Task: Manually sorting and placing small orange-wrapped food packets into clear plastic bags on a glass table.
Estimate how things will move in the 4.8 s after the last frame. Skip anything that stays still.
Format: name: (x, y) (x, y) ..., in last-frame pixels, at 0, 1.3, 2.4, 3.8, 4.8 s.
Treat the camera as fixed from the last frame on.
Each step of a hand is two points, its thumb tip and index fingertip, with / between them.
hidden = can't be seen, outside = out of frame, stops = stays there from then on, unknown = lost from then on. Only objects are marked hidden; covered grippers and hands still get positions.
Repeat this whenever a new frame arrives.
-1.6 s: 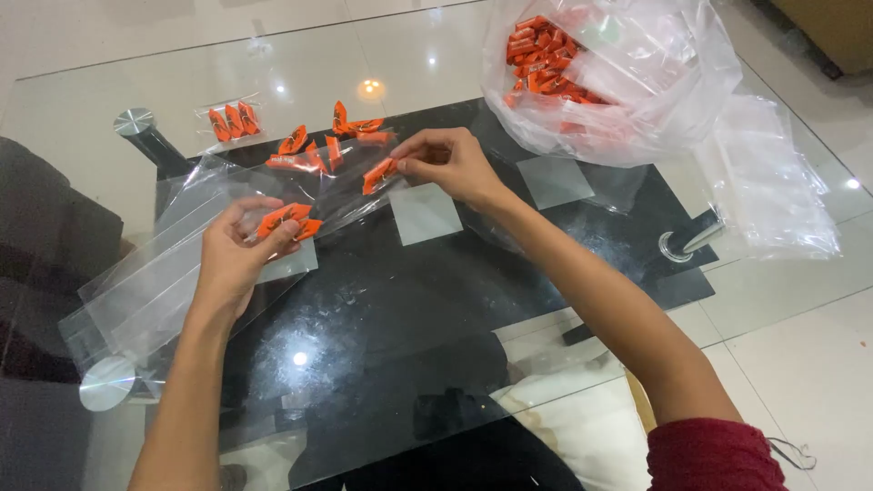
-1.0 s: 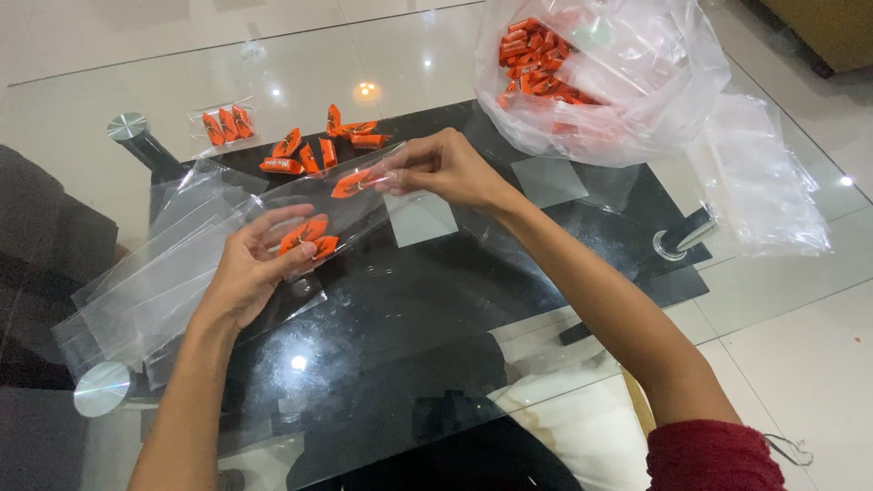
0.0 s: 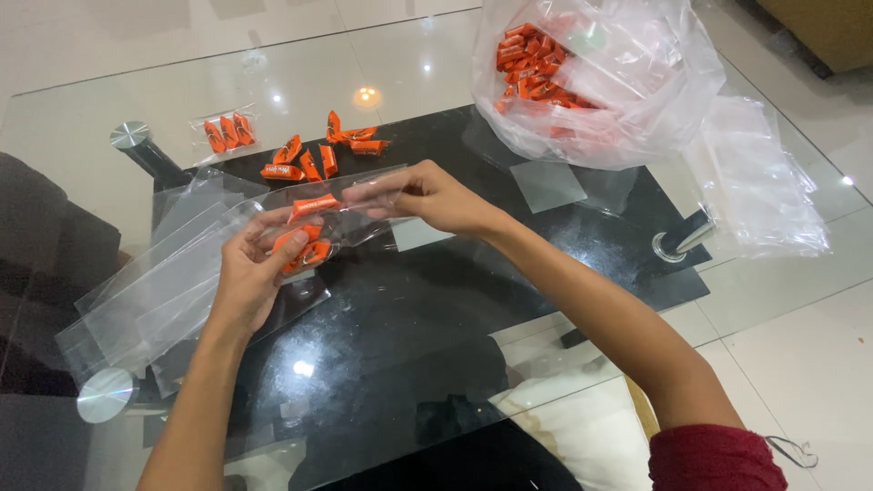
clear plastic bag with orange packets: (336, 218) (338, 222) (352, 232) (355, 233) (356, 202)
orange-wrapped packet: (315, 206) (339, 226) (342, 215) (339, 226) (314, 213)
left hand: (306, 236)/(301, 209) (327, 252)/(296, 200) (334, 258)/(321, 215) (341, 247)/(321, 213) (307, 222)/(305, 197)
right hand: (379, 199)/(346, 193) (382, 223)/(351, 210) (381, 248)/(362, 222) (363, 225)/(362, 215) (363, 200)/(351, 189)

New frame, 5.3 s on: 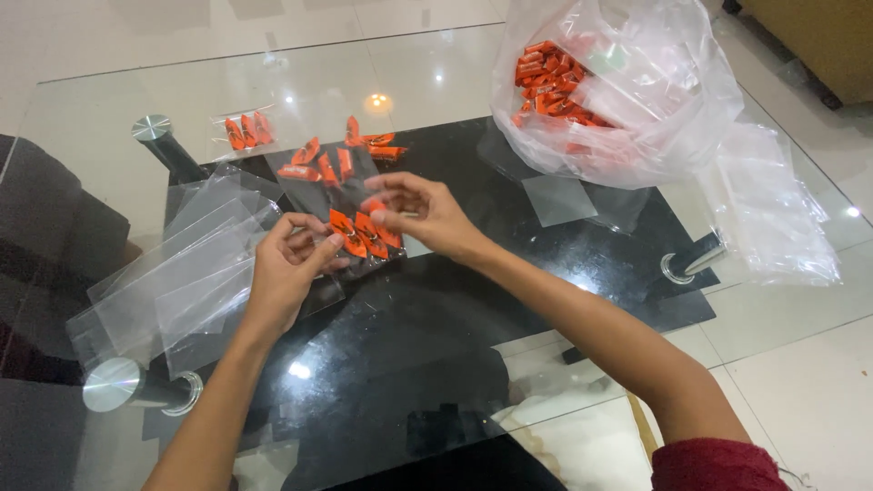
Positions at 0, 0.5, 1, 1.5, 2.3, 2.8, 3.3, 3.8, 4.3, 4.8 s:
clear plastic bag with orange packets: (346, 210) (349, 227) (347, 225) (351, 225) (364, 246) (353, 219) (233, 190) (285, 236) (358, 212) (357, 226)
orange-wrapped packet: (382, 222) (378, 251) (373, 248) (377, 245) (384, 237) (377, 209) (253, 175) (309, 229) (384, 216) (381, 231)
left hand: (339, 240)/(327, 226) (341, 230)/(330, 223) (314, 217)/(266, 180) (327, 227)/(309, 194) (321, 220)/(313, 220) (335, 235)/(316, 199) (215, 203)/(194, 206) (260, 236)/(241, 226) (337, 236)/(320, 213) (338, 237)/(293, 201)
right hand: (370, 219)/(365, 183) (363, 227)/(360, 215) (372, 203)/(363, 205) (370, 208)/(361, 187) (374, 200)/(370, 195) (371, 223)/(376, 163) (382, 206)/(377, 190) (376, 218)/(368, 210) (377, 188)/(368, 179) (371, 200)/(365, 189)

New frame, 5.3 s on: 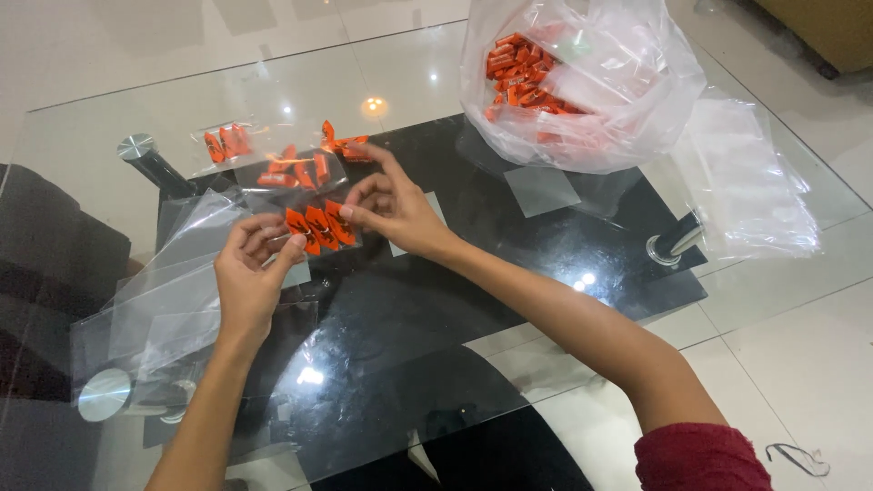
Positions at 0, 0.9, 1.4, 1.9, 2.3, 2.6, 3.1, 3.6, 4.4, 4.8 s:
clear plastic bag with orange packets: (303, 202) (311, 227) (302, 206) (148, 164) (156, 160) (170, 152) (160, 159) stops
orange-wrapped packet: (338, 224) (336, 216) (322, 196) (170, 161) (173, 156) stops
clear plastic bag: hidden hidden hidden (229, 218) (229, 218) (229, 218) (220, 218) (264, 231) (299, 211) (315, 205)
left hand: (304, 238)/(282, 220) (297, 233)/(275, 231) (296, 230)/(253, 204) (131, 179)/(83, 165) (145, 169)/(113, 170) (177, 168)/(168, 163) (214, 237)/(200, 232) (216, 220)/(213, 200) (308, 226)/(280, 187) (243, 214)/(228, 204)
right hand: (342, 213)/(349, 147) (339, 224)/(342, 228) (340, 226)/(336, 209) (350, 206)/(345, 194) (350, 205)/(342, 197) (348, 207)/(341, 206) (347, 216)/(340, 214) (350, 209)/(342, 196) (345, 211)/(345, 192) (383, 175)/(378, 173)

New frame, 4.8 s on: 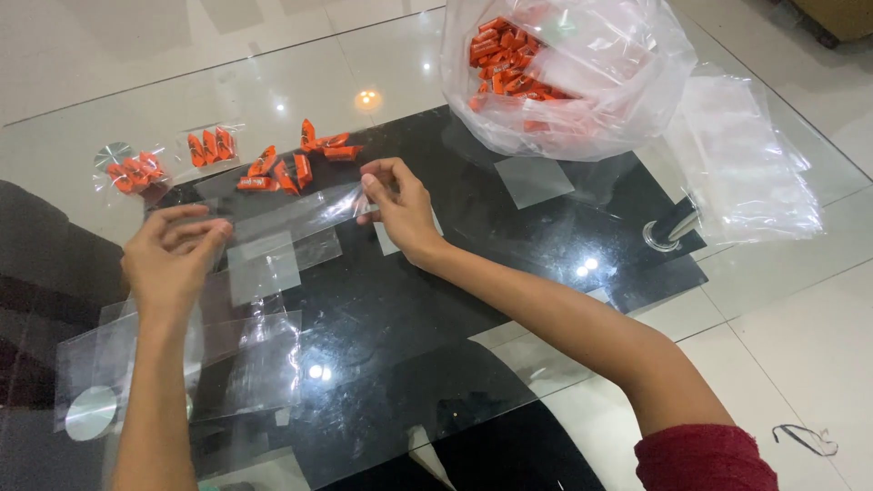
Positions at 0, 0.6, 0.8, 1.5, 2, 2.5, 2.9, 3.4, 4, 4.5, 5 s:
clear plastic bag: (289, 215) (254, 184) (302, 197) (296, 216) (296, 231) (291, 252) (289, 256) (273, 251) (274, 252) (268, 248) (268, 247)
orange-wrapped packet: (341, 153) (341, 153) (341, 153) (341, 153) (341, 153) (341, 153) (341, 153) (341, 153) (331, 152) (334, 156) (346, 178)
left hand: (223, 224)/(207, 214) (182, 201)/(181, 203) (265, 222)/(263, 217) (321, 249)/(276, 186) (265, 245)/(254, 219) (272, 242)/(246, 211) (357, 293)/(329, 205) (325, 274)/(304, 212) (328, 283)/(308, 212) (317, 278)/(292, 211) (315, 275)/(293, 210)
right hand: (366, 177)/(361, 174) (337, 209)/(332, 168) (311, 236)/(305, 202) (330, 197)/(316, 193) (350, 188)/(370, 180) (350, 222)/(322, 237) (344, 246)/(315, 233) (354, 184)/(345, 167) (363, 184)/(338, 145) (364, 182)/(345, 149) (354, 182)/(351, 168)

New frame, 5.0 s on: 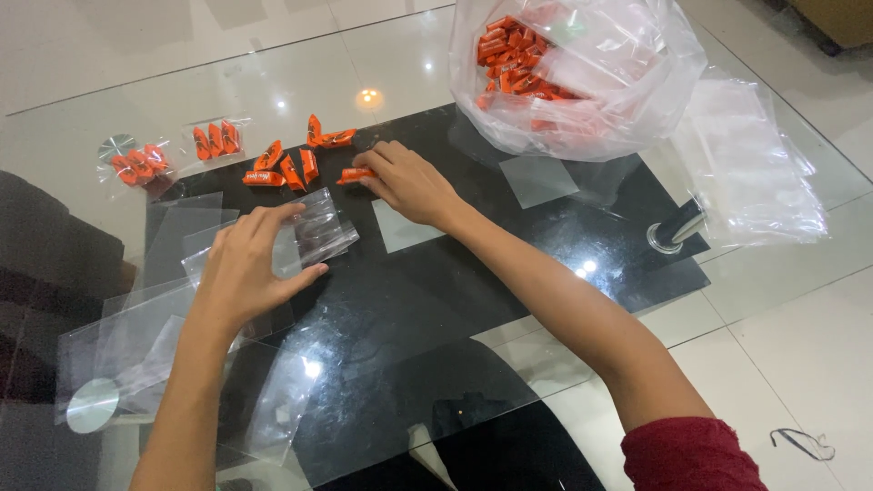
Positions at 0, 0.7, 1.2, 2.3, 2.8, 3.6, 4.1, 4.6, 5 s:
clear plastic bag: (281, 241) (280, 242) (283, 245) (314, 232) (326, 229) (318, 229) (340, 211) (331, 202) (334, 196)
orange-wrapped packet: (355, 175) (333, 221) (329, 235) (315, 206) (335, 239) (337, 238) (366, 216) (343, 218) (343, 209)
left hand: (322, 271)/(302, 206) (322, 266)/(296, 206) (323, 262)/(297, 202) (311, 233)/(299, 205) (317, 224)/(309, 206) (304, 220)/(290, 204) (336, 247)/(318, 210) (315, 225)/(296, 202) (296, 210)/(272, 190)
right hand: (362, 179)/(359, 165) (341, 210)/(330, 205) (336, 220)/(335, 214) (332, 186)/(332, 126) (332, 174)/(326, 163) (317, 238)/(310, 211) (325, 212)/(321, 174) (330, 208)/(322, 170) (328, 204)/(325, 155)

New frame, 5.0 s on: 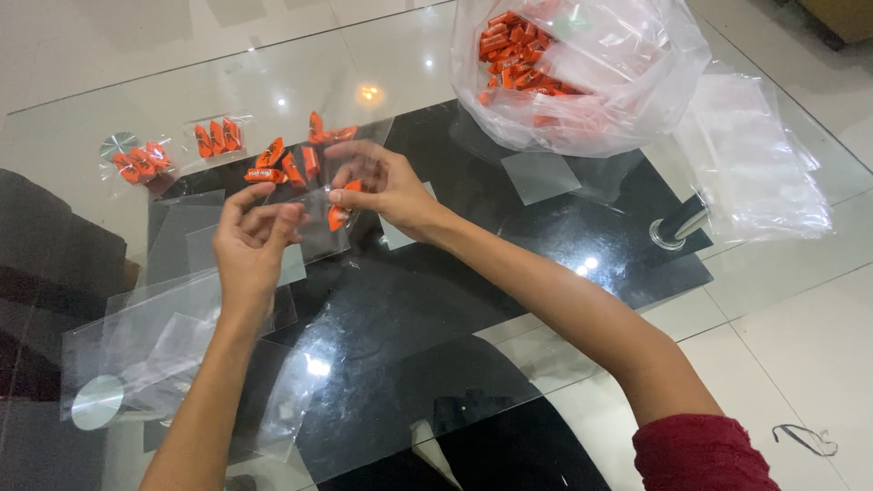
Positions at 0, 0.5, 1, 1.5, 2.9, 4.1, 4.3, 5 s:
clear plastic bag: (334, 191) (326, 184) (330, 179) (225, 180) (300, 178) (352, 209) (354, 216) (290, 176)
orange-wrapped packet: (342, 205) (330, 199) (330, 213) (250, 199) (273, 213) (327, 239) (333, 246) (290, 207)
orange-wrapped packet: (341, 134) (341, 134) (341, 134) (341, 134) (386, 125) (348, 213) (340, 226) (266, 190)
left hand: (296, 206)/(272, 185) (293, 201)/(282, 190) (318, 219)/(295, 189) (239, 200)/(216, 186) (224, 191)/(255, 183) (317, 233)/(323, 212) (325, 237)/(332, 215) (270, 199)/(260, 177)
right hand: (328, 199)/(325, 150) (331, 164)/(325, 145) (334, 179)/(334, 164) (374, 141)/(378, 126) (395, 136)/(397, 119) (368, 221)/(370, 203) (372, 221)/(365, 210) (365, 183)/(356, 136)

